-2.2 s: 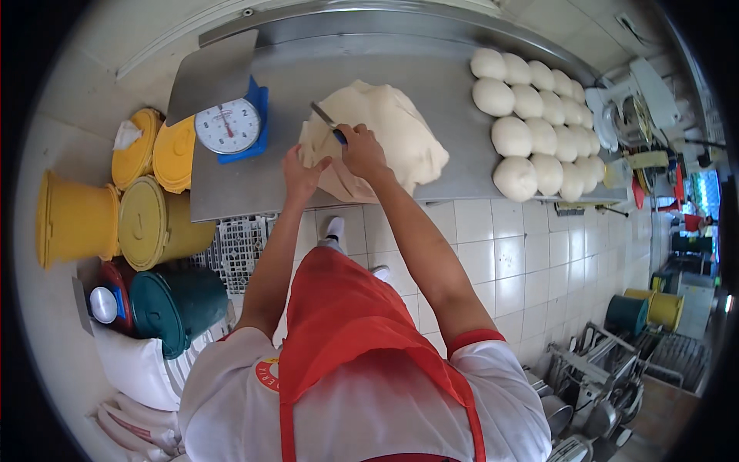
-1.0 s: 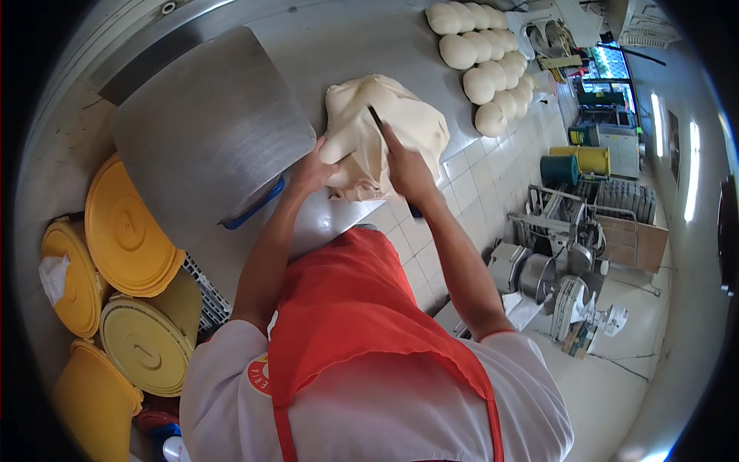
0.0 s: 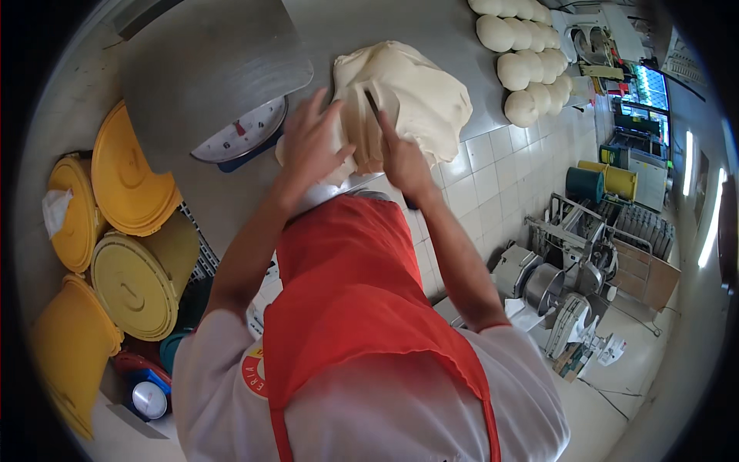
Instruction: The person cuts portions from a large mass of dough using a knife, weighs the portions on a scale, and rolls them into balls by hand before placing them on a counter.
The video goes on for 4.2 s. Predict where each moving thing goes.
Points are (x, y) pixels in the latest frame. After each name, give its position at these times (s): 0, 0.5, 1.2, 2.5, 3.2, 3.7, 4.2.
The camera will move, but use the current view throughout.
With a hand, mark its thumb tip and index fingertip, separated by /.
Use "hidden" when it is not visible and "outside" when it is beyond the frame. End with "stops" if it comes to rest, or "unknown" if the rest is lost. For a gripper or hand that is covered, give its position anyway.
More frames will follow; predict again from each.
knife with blue and black handle: (387, 136) (380, 214) (435, 239) (390, 206) (407, 194) (437, 242) (451, 232)
dough portion: (323, 162) (312, 168) (204, 55) (200, 45) (200, 45) (200, 45) (224, 50)
small scrap of dough: hidden hidden hidden (372, 154) (280, 140) (171, 22) hidden
left hand: (344, 144)/(338, 98) (317, 196)/(315, 156) (205, 58)/(191, 10) (367, 148)/(370, 130) (264, 144)/(262, 117) (187, 4)/outside (318, 21)/outside
right hand: (386, 145)/(385, 110) (380, 228)/(374, 198) (429, 229)/(431, 209) (389, 210)/(389, 180) (399, 198)/(400, 166) (428, 236)/(433, 215) (442, 227)/(449, 205)

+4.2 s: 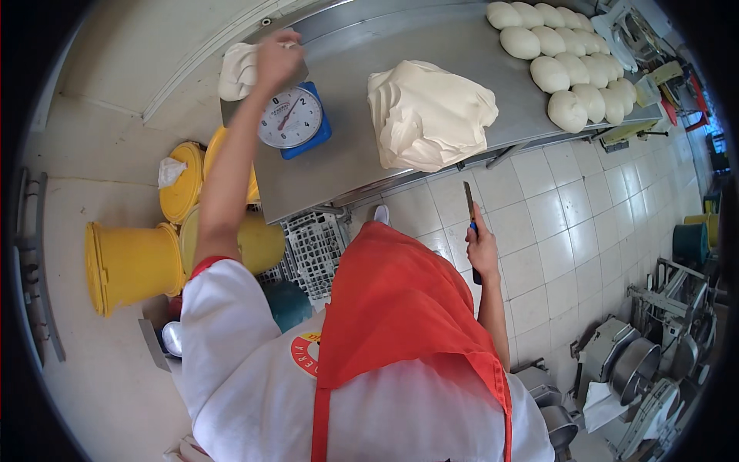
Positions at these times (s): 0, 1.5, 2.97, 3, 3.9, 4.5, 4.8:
knife with blue and black handle: (473, 229) (423, 103) stops
dough portion: (248, 69) (250, 71) (500, 294) (497, 304) (519, 263) (547, 269) (566, 277)
left hand: (300, 50)/(297, 39) (270, 94)/(261, 70) (498, 298)/(509, 266) (485, 338)/(500, 304) (512, 304)/(519, 273) (558, 307)/(594, 206) (600, 275)/(616, 226)
right hand: (471, 230)/(476, 203) (383, 102)/(383, 86) (554, 333)/(560, 259) (550, 343)/(545, 283) (531, 320)/(555, 301) (575, 311)/(589, 245) (587, 287)/(604, 275)

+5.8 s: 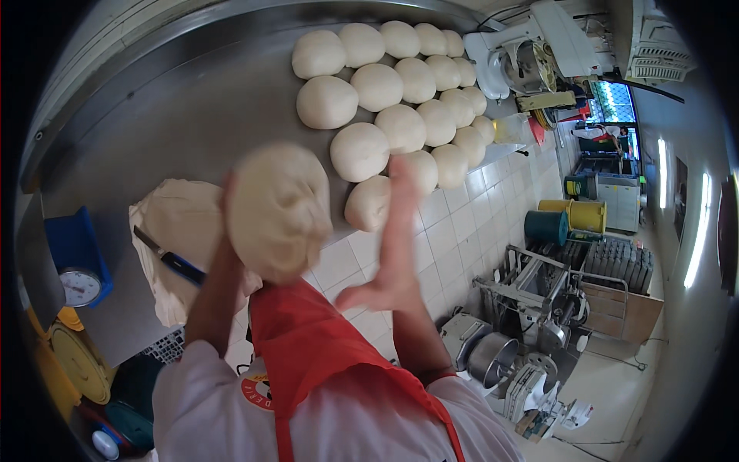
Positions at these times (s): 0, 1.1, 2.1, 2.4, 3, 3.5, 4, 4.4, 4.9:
knife with blue and black handle: (171, 260) (168, 237) (199, 286) (186, 302) (170, 284) (154, 286) (257, 355) (261, 337) (250, 361)
large mass of dough: (185, 240) (185, 240) (178, 232) (174, 243) (168, 255) (177, 256) stops
dough portion: (278, 211) (247, 74) stops
dough portion: hidden hidden hidden hidden (165, 299) (162, 301) (149, 304) (53, 305) (33, 238)
left hand: (226, 174)/(283, 160) (176, 332)/(152, 313) (165, 291)/(163, 272) (159, 307)/(158, 292) (154, 336)/(146, 322) (150, 340)/(141, 327) (150, 329)/(129, 295) unknown
right hand: (321, 276)/(371, 183) (185, 261)/(168, 237) (197, 289)/(181, 261) (190, 311)/(175, 281) (179, 296)/(161, 275) (160, 296)/(144, 274) (257, 360)/(249, 342) (260, 339)/(251, 324) (247, 363)/(246, 343)

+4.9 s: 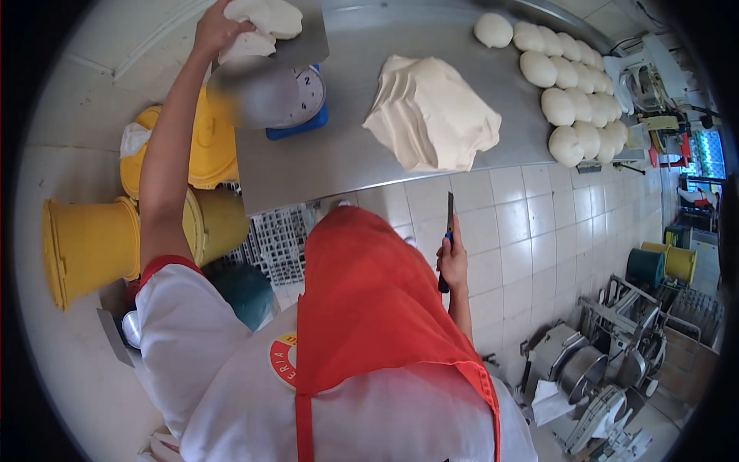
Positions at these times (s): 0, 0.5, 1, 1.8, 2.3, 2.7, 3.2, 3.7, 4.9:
knife with blue and black handle: (447, 240) (443, 230) (435, 201) (433, 102) stops
dough portion: (260, 25) (250, 38) (251, 38) (287, 43) (437, 138) (503, 205) (526, 203) (533, 223) (575, 284)
left hand: (249, 25)/(236, 3) (241, 28)/(203, 1) (225, 12)/(187, 13) (264, 37)/outside (401, 95)/(439, 100) (534, 160)/(529, 182) (503, 161)/(523, 181) (481, 259)/(543, 206) (599, 291)/(625, 204)
right hand: (446, 240)/(455, 217) (441, 229)/(447, 206) (431, 208)/(435, 180) (256, 46)/outside (491, 145)/(462, 111) (532, 200)/(554, 165) (581, 220)/(565, 185) (557, 309)/(574, 275) (590, 335)/(597, 303)

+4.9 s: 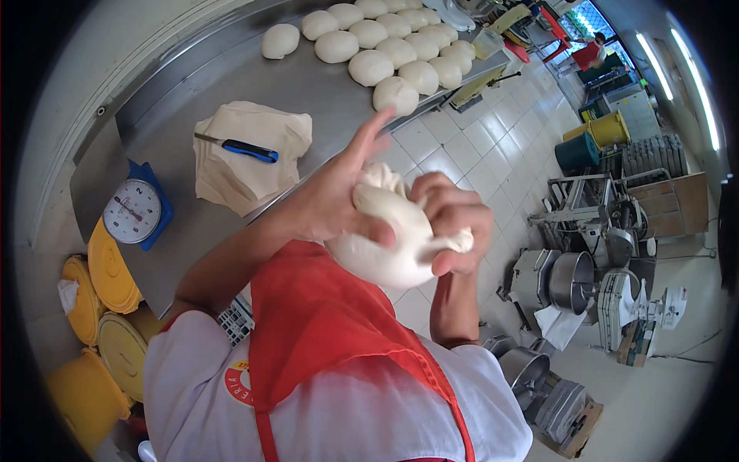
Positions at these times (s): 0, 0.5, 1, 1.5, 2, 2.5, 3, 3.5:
knife with blue and black handle: (238, 147) (238, 147) (238, 147) (238, 147) (238, 147) (219, 145) (259, 145) (237, 199)
large mass of dough: (249, 154) (249, 154) (249, 154) (249, 154) (249, 154) (249, 154) (246, 153) (233, 159)
dough portion: (390, 234) (414, 171) (349, 90) (297, 17) (296, 66) stops
left hand: (399, 227)/(386, 107) (434, 191)/(414, 68) (302, 39)/(307, 51) outside (303, 34)/(281, 39) (166, 153)/(165, 166) (241, 141)/(228, 101) (206, 172)/(200, 155)
right hand: (427, 286)/(429, 239) (419, 190)/(416, 100) (341, 63)/(352, 56) outside (327, 105)/(328, 92) (231, 157)/(220, 142) (250, 137)/(260, 113) (236, 199)/(228, 175)

